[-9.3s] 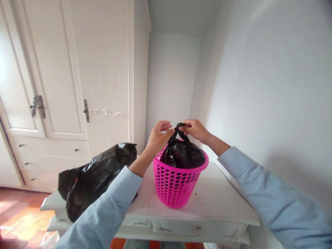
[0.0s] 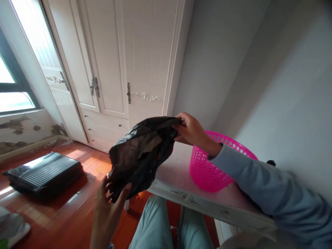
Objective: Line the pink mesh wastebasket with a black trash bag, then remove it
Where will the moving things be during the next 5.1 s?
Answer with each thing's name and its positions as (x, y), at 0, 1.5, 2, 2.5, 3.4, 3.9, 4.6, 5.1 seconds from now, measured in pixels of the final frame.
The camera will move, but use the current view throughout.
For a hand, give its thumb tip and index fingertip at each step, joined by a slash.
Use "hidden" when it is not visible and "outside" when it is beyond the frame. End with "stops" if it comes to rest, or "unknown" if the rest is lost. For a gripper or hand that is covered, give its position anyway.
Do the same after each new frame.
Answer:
open black trash bag: (143, 154) (258, 110) (245, 126) (240, 129) (227, 146) (227, 151) (231, 153) (226, 151)
left hand: (129, 184)/(112, 175) (201, 86)/(203, 85) (204, 100)/(205, 99) (199, 111)/(198, 112) (193, 151)/(194, 150) (195, 153)/(195, 156) (212, 168)/(212, 160) (220, 170)/(220, 161)
right hand: (172, 126)/(173, 124) outside (306, 104)/(320, 105) (281, 120)/(281, 124) (258, 159)/(258, 162) (263, 168)/(256, 172) (265, 167)/(265, 164) (258, 154)/(253, 155)

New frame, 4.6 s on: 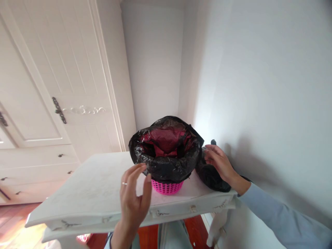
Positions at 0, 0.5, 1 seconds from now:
open black trash bag: (166, 150) (163, 149) (158, 162)
left hand: (149, 177)/(146, 167) (162, 173)/(162, 162) (148, 175)/(149, 168)
right hand: (204, 151)/(205, 147) (195, 141)/(195, 142) (186, 165)/(187, 165)

